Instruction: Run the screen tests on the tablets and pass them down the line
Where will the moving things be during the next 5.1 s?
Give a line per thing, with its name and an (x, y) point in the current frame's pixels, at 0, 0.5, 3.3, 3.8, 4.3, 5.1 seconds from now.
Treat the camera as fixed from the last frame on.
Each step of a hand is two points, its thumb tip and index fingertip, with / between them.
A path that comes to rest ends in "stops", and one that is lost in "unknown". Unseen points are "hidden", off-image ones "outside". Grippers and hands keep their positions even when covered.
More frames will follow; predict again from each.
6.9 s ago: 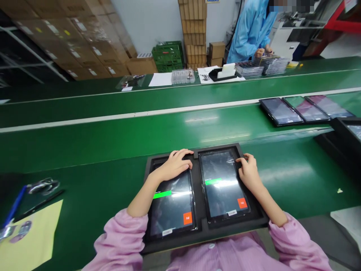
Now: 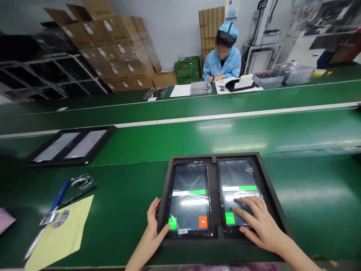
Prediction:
black foam tray with two tablets: (217, 197) (220, 207) (191, 147) stops
black foam tray with two tablets: (72, 146) (72, 146) (106, 144) (112, 143) (137, 142) (214, 196)
left hand: (166, 220)/(155, 200) (206, 177)/(209, 171) (141, 157)/(125, 153) (141, 156)/(133, 153) (164, 147)/(160, 149) (180, 208)/(178, 197)
right hand: (240, 224)/(233, 213) (237, 242)/(231, 222) unknown

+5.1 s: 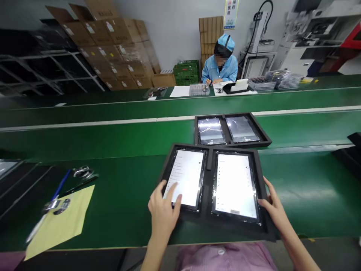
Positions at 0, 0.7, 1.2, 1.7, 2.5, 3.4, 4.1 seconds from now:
left hand: (178, 193)/(176, 184) (175, 203)/(167, 192) (169, 206)/(163, 190) (168, 208)/(168, 194) (182, 206)/(172, 183) (182, 201)/(178, 182) (202, 171)/(205, 160)
right hand: (257, 196)/(259, 175) (245, 186)/(241, 173) (269, 175)/(254, 166) (236, 200)/(228, 187) (245, 189)/(237, 176) (233, 193)/(229, 181) (231, 165)/(227, 157)

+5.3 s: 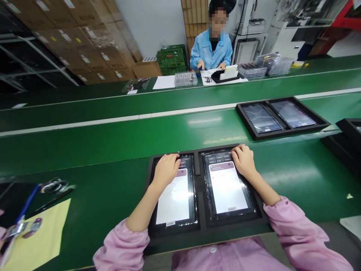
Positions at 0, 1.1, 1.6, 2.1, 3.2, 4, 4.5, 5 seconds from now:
black foam tray with two tablets: (201, 190) (195, 190) (194, 183) (196, 187) (200, 189) (200, 190) stops
right hand: (232, 151)/(230, 153) (221, 151)/(229, 151) (219, 155)/(227, 151) (220, 159)/(228, 151) (233, 191)/(228, 182) (247, 177)/(241, 168) (245, 172)/(239, 167) (245, 172)/(238, 166)

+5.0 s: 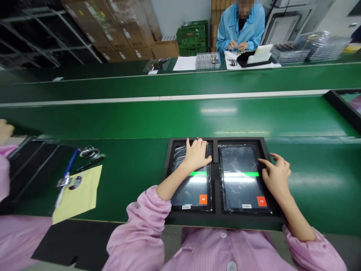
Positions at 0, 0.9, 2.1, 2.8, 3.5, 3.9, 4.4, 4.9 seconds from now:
left hand: (208, 155)/(207, 146) (210, 151)/(207, 145) (176, 151)/(177, 145) (166, 195)/(160, 176) (167, 184)/(160, 172) (165, 189)/(159, 171) (172, 194)/(162, 170) (192, 146)/(197, 144)
right hand: (265, 168)/(257, 160) (264, 168)/(254, 156) (220, 156)/(218, 147) (230, 228)/(221, 200) (242, 212)/(234, 189) (242, 214)/(236, 200) (246, 202)/(239, 188) (260, 156)/(253, 151)

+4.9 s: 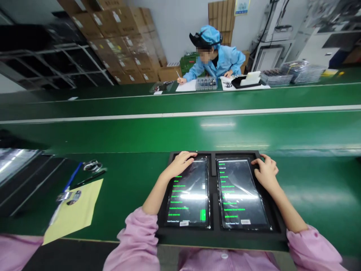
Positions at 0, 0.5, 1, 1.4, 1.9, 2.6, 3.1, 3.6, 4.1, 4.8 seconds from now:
left hand: (192, 160)/(196, 158) (174, 161)/(180, 156) (175, 161)/(181, 153) (176, 162)/(181, 153) (176, 161)/(179, 157) (175, 156)/(179, 156) (201, 164)/(204, 158) (208, 173)/(209, 166) (213, 174)/(210, 165) (167, 142)/(172, 146)

